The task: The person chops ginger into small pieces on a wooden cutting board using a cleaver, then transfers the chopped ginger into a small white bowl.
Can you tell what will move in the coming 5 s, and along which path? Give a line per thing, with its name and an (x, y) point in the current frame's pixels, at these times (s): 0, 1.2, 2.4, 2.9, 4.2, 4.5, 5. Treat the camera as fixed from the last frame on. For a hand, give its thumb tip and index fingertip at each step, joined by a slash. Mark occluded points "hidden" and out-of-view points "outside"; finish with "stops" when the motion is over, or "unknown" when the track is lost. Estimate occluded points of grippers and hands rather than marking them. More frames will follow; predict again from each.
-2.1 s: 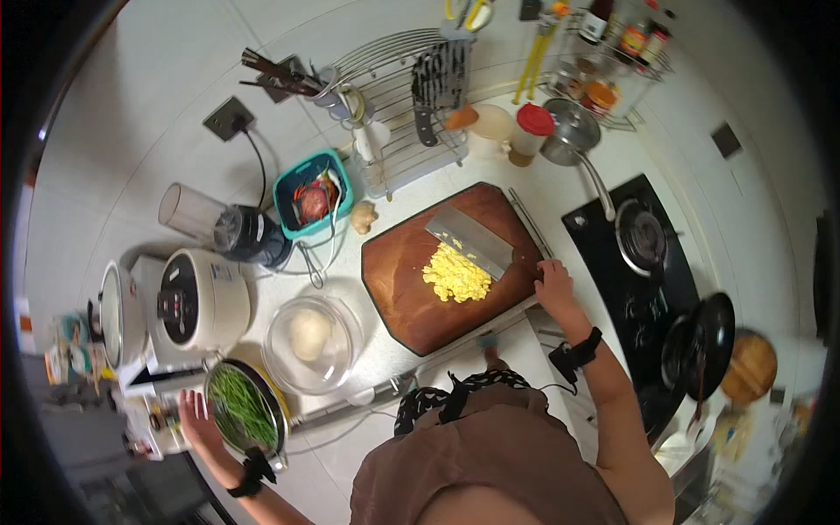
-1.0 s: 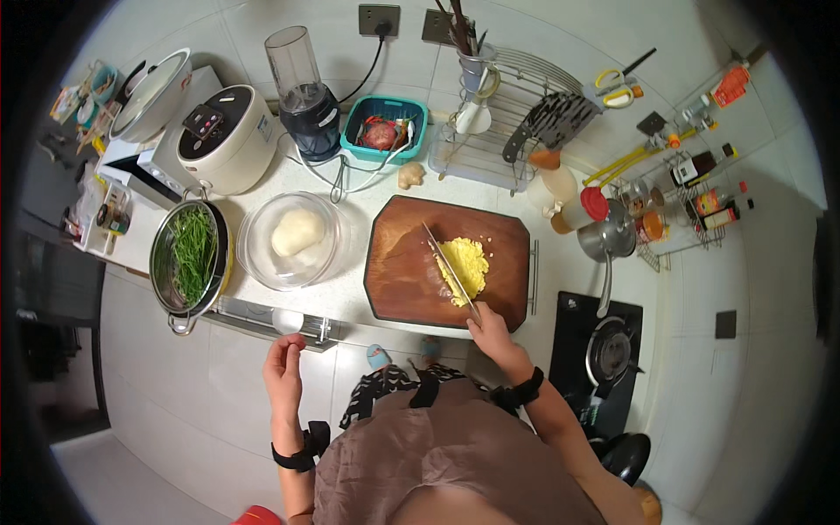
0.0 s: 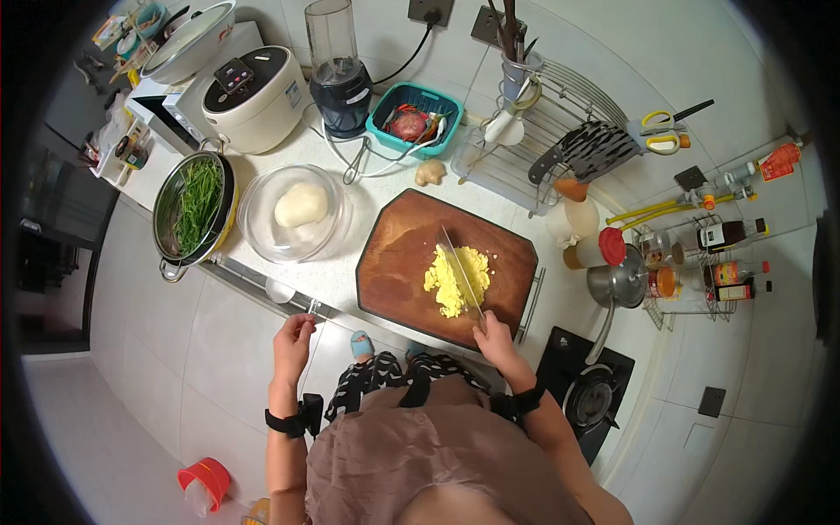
steel cleaver with wooden handle: (463, 276) (456, 270) (463, 259) (458, 264) (468, 263) (473, 267) (490, 251)
pile of chopped yellow pieces: (457, 277) (457, 277) (446, 271) (435, 273) (448, 270) (467, 267) (496, 270)
left hand: (307, 324)/(311, 320) (293, 339)/(295, 334) (278, 349)/(281, 344) (270, 354)/(274, 349) (281, 347)/(284, 343) (284, 336)/(286, 331) (308, 323)/(311, 319)
right hand: (473, 329)/(482, 320) (468, 326)/(477, 317) (466, 311)/(476, 302) (467, 318)/(476, 309) (472, 314)/(483, 308) (473, 317)/(485, 314) (495, 291)/(506, 292)

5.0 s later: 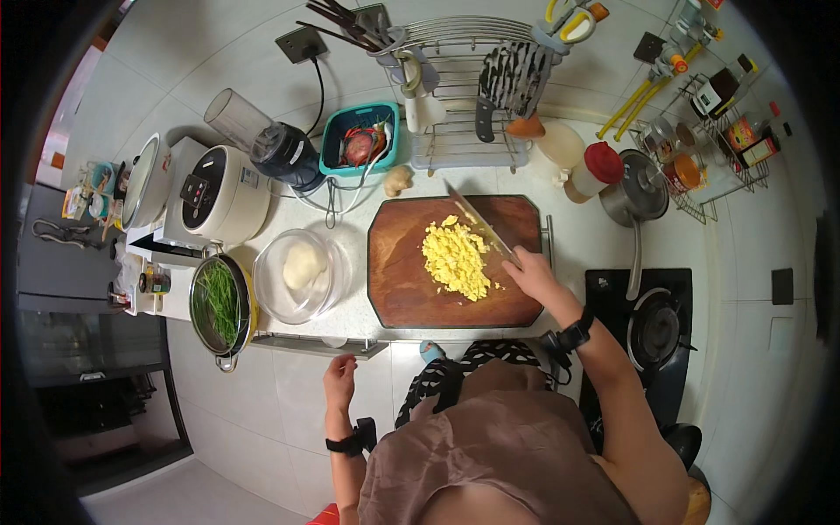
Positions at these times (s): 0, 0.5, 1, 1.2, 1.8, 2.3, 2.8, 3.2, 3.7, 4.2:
steel cleaver with wooden handle: (482, 226) (461, 255) (467, 267) (451, 263) (470, 265) (526, 289) (490, 269) (483, 265) (468, 262) (469, 269)
pile of chopped yellow pieces: (455, 259) (455, 259) (455, 259) (455, 259) (455, 259) (455, 259) (464, 266) (471, 269) (479, 271) (479, 271)
wooden cutting board: (454, 261) (455, 263) (470, 271) stops
left hand: (350, 361)/(352, 356) (371, 310)/(364, 299) (395, 321)/(395, 317) (399, 327)/(400, 322) (363, 316)/(365, 300) (360, 319)/(363, 307) (352, 326)/(355, 319) (320, 318)/(329, 315) (304, 324)/(313, 321) (345, 324)/(351, 319)
right hand: (504, 263)/(516, 259) (473, 302)/(484, 299) (456, 323)/(466, 326) (439, 316)/(450, 318) (462, 315)/(472, 318) (497, 329)/(504, 333) (473, 318)/(484, 319) (468, 315)/(479, 317) (461, 312)/(471, 312) (471, 322)/(481, 322)

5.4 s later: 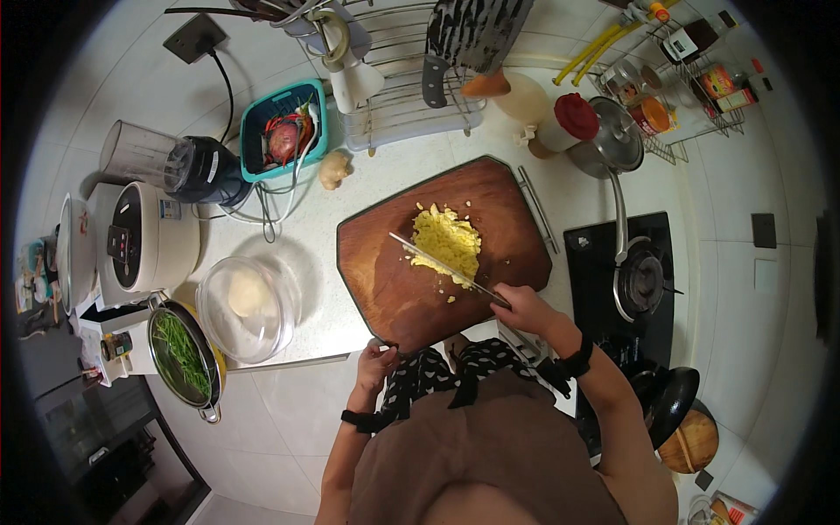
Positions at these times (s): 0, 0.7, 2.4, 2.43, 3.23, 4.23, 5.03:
steel cleaver with wooden handle: (442, 264) (476, 237) (478, 248) (479, 250) (481, 265) (418, 262) (474, 250)
left hand: (394, 346)/(382, 350) (370, 335)/(368, 330) (260, 347)/(258, 341) (241, 347)/(239, 342) (136, 227)/(114, 244) (137, 302)/(121, 280) (338, 363)/(329, 350)
right hand: (494, 309)/(497, 299) (506, 295)/(514, 290) (498, 302)/(501, 310) (499, 303)/(503, 309) (489, 321)/(489, 327) (434, 319)/(443, 313) (485, 306)/(493, 298)

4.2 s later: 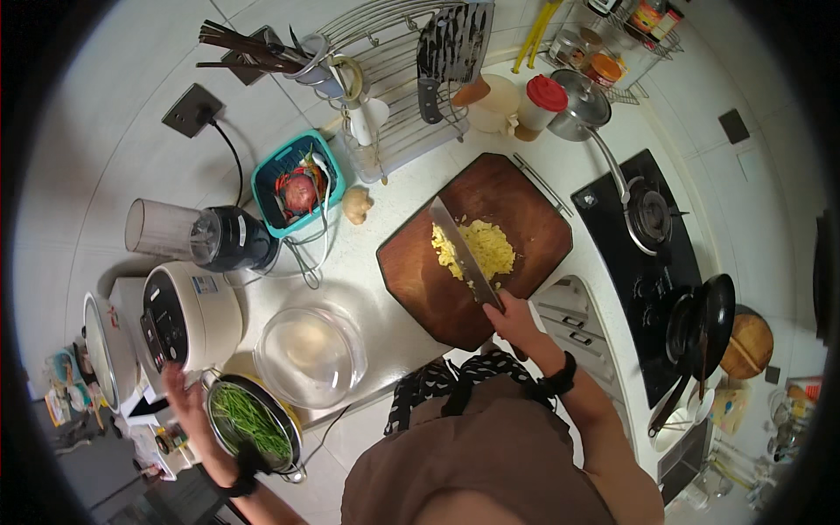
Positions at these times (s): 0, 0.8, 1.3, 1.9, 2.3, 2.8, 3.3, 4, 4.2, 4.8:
steel cleaver with wooden handle: (465, 257) (505, 232) (518, 220) stops
white bowl: hidden hidden hidden (677, 429) (677, 429) (677, 429) (677, 429) (660, 434) (639, 439) (475, 433)
pair of dark chopsticks: hidden hidden hidden hidden (676, 424) (676, 424) (685, 437) (711, 411) (705, 384) (698, 364)
left hand: (195, 379)/(172, 361) (412, 381)/(398, 374) (431, 345)/(420, 338) (427, 335)/(417, 321) (485, 342)/(490, 328) (565, 377)/(569, 369) (619, 434)/(617, 420) (625, 428)/(621, 410) (600, 433)/(594, 413) (450, 433)/(436, 412)
right hand: (491, 307)/(496, 301) (530, 282)/(534, 273) (540, 266)/(543, 270) (537, 250)/(545, 244) (576, 337)/(576, 332) (649, 445)/(659, 436) (666, 445)/(670, 442) (706, 417)/(709, 408) (702, 387)/(704, 382) (699, 424)/(708, 416)

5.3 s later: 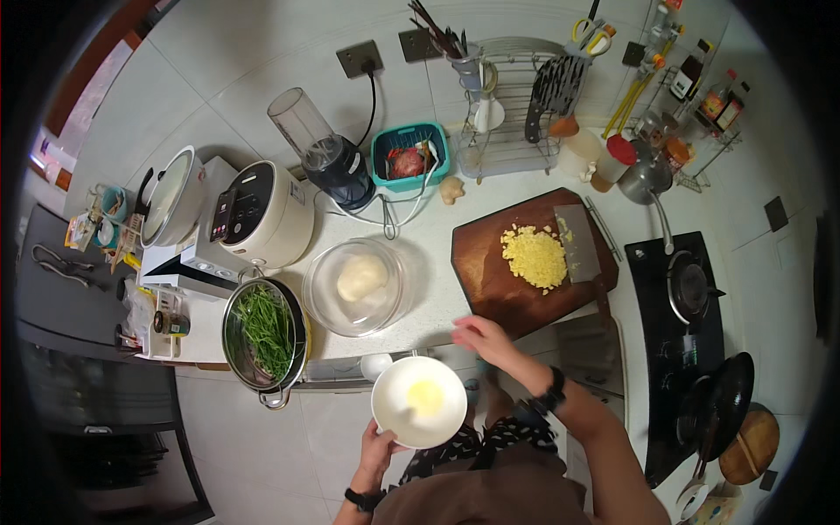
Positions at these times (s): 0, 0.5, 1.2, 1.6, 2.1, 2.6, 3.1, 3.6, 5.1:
white bowl: (419, 402) (382, 409) (419, 365) (433, 331) (443, 300) stops
smartphone: (222, 215) (222, 215) (222, 215) (222, 215) (222, 215) (222, 215) (222, 215) (225, 218) (240, 202)
left hand: (396, 431)/(393, 413) (375, 457)/(368, 441) (394, 408)/(391, 391) (410, 378)/(405, 364) (422, 352)/(416, 339) (417, 342)/(422, 343) (263, 329)/(265, 331) (230, 244)/(207, 253) (259, 250)/(243, 237)
right hand: (463, 333)/(458, 326) (403, 307)/(405, 307) (458, 311)/(456, 308) (477, 309)/(472, 304) (583, 283)/(587, 264) (593, 288)/(604, 265) (612, 286)/(616, 266) (602, 343)/(608, 327) (609, 308)/(618, 294)

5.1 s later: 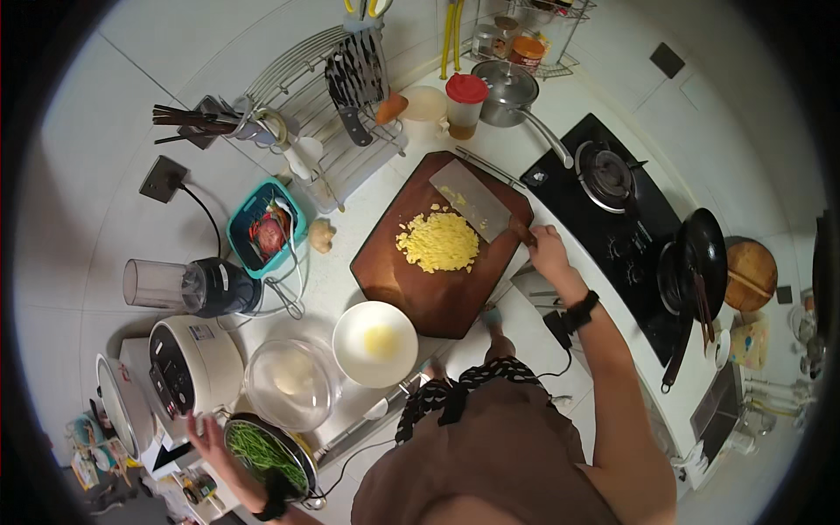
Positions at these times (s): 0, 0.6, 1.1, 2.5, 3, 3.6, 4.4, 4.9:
steel cleaver with wooden handle: (472, 202) (461, 211) (435, 231) (441, 216) (439, 224) (471, 204) (445, 213) (437, 228)
white bowl: (375, 344) (375, 344) (369, 350) (349, 334) stops
left hand: (207, 418)/(189, 412) (415, 348)/(410, 343) (395, 381)/(408, 377) (409, 350)/(407, 347) (416, 349)/(413, 345) (425, 350)/(422, 346) (431, 347)/(425, 336) (445, 345)/(435, 331)
right hand: (531, 247)/(533, 229) (499, 251)/(498, 236) (479, 264)/(476, 252) (486, 248)/(481, 231) (481, 261)/(475, 237) (506, 241)/(504, 231) (487, 246)/(483, 230) (480, 258)/(474, 243)

